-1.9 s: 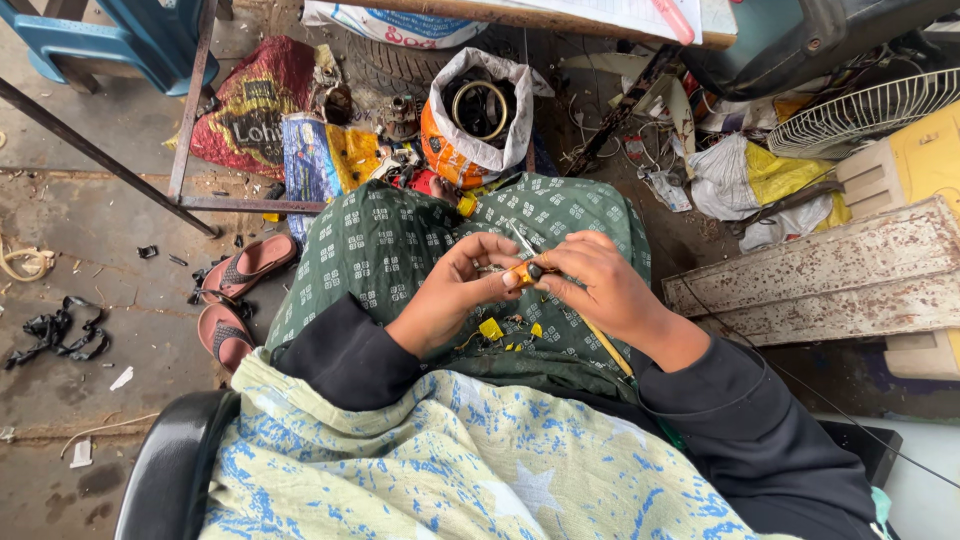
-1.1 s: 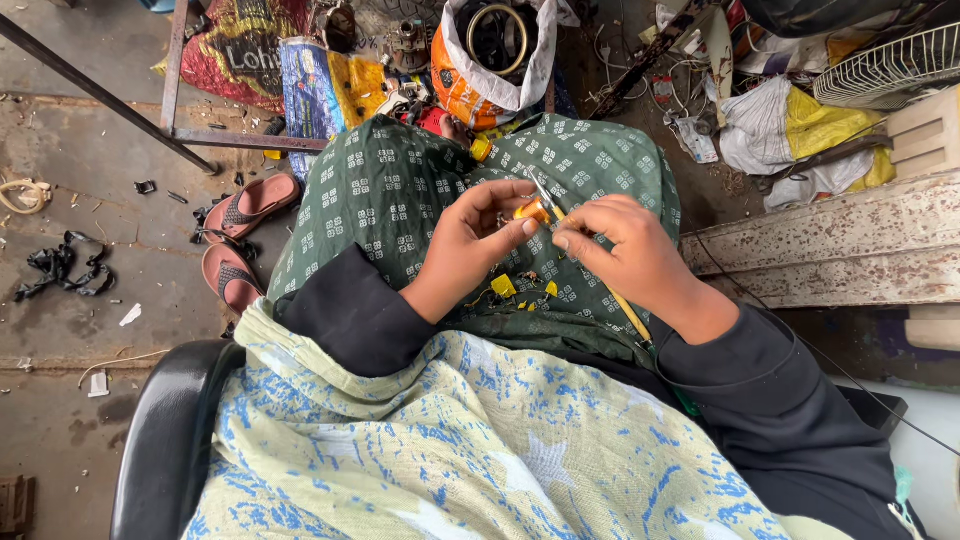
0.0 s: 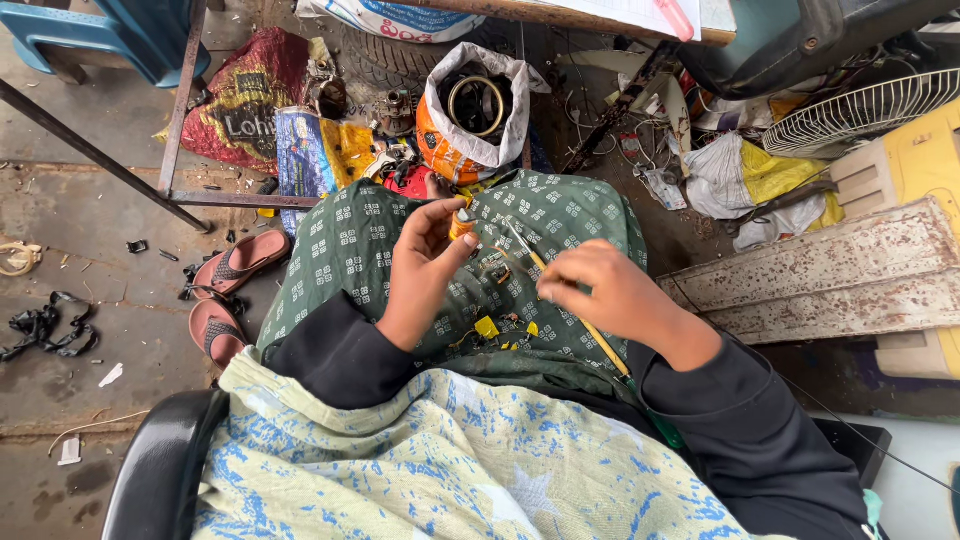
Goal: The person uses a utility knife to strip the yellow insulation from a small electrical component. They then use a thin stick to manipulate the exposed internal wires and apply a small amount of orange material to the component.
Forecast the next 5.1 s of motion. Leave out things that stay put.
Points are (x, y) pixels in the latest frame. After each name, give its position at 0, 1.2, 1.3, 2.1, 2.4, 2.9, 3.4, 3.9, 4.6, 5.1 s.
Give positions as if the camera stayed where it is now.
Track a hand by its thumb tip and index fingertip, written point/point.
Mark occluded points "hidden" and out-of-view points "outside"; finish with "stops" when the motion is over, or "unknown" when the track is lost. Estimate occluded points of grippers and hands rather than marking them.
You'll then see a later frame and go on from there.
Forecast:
small yellow coil bobbin: (461, 226) (513, 284) (513, 286) (513, 274) (516, 278) (517, 289) (511, 273) (506, 268) (504, 273) (498, 269)
bundle of thin copper wire: (552, 285) (552, 234) (530, 249) (556, 270) (559, 223) (526, 256) (531, 284) (540, 282) (540, 278) (552, 275)
left hand: (473, 240)/(463, 204) (521, 304)/(519, 276) (517, 298)/(510, 275) (511, 290)/(520, 260) (522, 297)/(533, 264) (520, 305)/(533, 279) (511, 289)/(513, 262) (509, 285)/(508, 257) (508, 289)/(505, 260) (506, 285)/(489, 261)
right hand: (545, 295)/(548, 292) (568, 276)/(544, 221) (550, 284)/(526, 235) (576, 262)/(550, 257) (580, 242)/(550, 210) (543, 285)/(513, 248) (526, 304)/(522, 291) (538, 296)/(526, 288) (536, 299)/(530, 284) (548, 285)/(543, 292)

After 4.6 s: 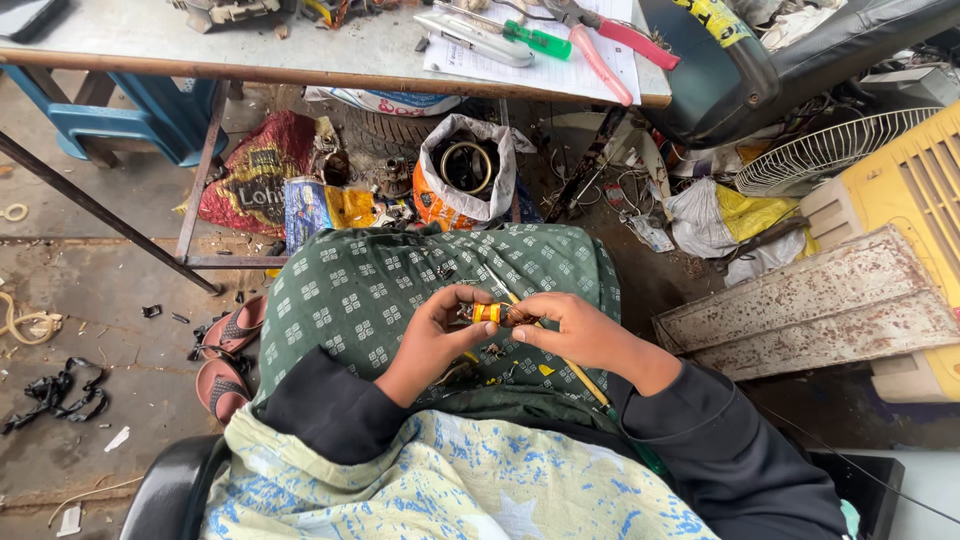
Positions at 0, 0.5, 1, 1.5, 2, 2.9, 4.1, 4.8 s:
small yellow coil bobbin: (486, 314) (482, 310) (471, 297) (483, 316) (493, 310) (485, 284) (476, 305) (460, 288)
bundle of thin copper wire: (519, 316) (530, 313) (513, 308) (522, 301) (525, 276) (515, 296) (536, 339) (511, 347)
left hand: (490, 328)/(487, 301) (490, 325)/(473, 303) (477, 311)/(467, 294) (490, 327)/(492, 302) (501, 324)/(497, 300) (482, 288)/(472, 270) (473, 316)/(469, 299) (453, 292)/(457, 286)
right hand: (516, 336)/(511, 322) (527, 323)/(524, 329) (527, 322)/(508, 313) (534, 316)/(508, 296) (534, 316)/(519, 269) (511, 319)/(510, 295) (513, 346)/(508, 350) (524, 358)/(514, 364)

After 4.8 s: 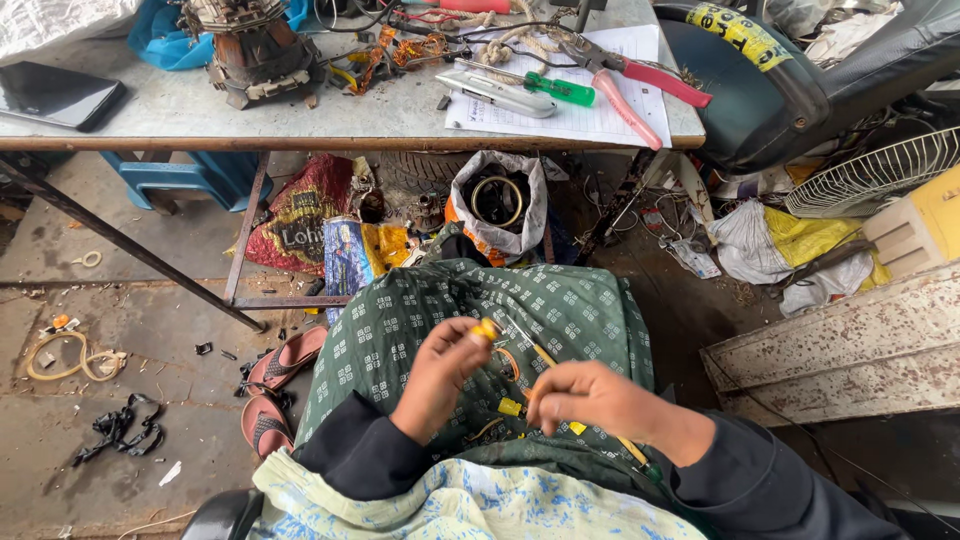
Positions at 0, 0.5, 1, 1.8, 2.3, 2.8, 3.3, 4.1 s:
small yellow coil bobbin: (485, 332) (502, 368) (490, 340) (528, 414) (531, 359) (514, 338) (521, 377) (534, 370)
bundle of thin copper wire: (534, 395) (568, 316) (566, 375) (548, 393) (561, 366) (555, 373) (589, 344) (617, 311)
left hand: (477, 337)/(482, 329) (489, 365)/(498, 355) (477, 341)/(484, 331) (517, 402)/(527, 399) (519, 363)/(521, 350) (496, 331)/(513, 325) (513, 372)/(521, 364) (528, 374)/(546, 357)
right hand: (547, 406)/(537, 412) (592, 322)/(559, 302) (588, 371)/(571, 374) (549, 396)/(549, 384) (563, 385)/(563, 372) (560, 387)/(558, 380) (594, 347)/(585, 355) (641, 338)/(604, 304)

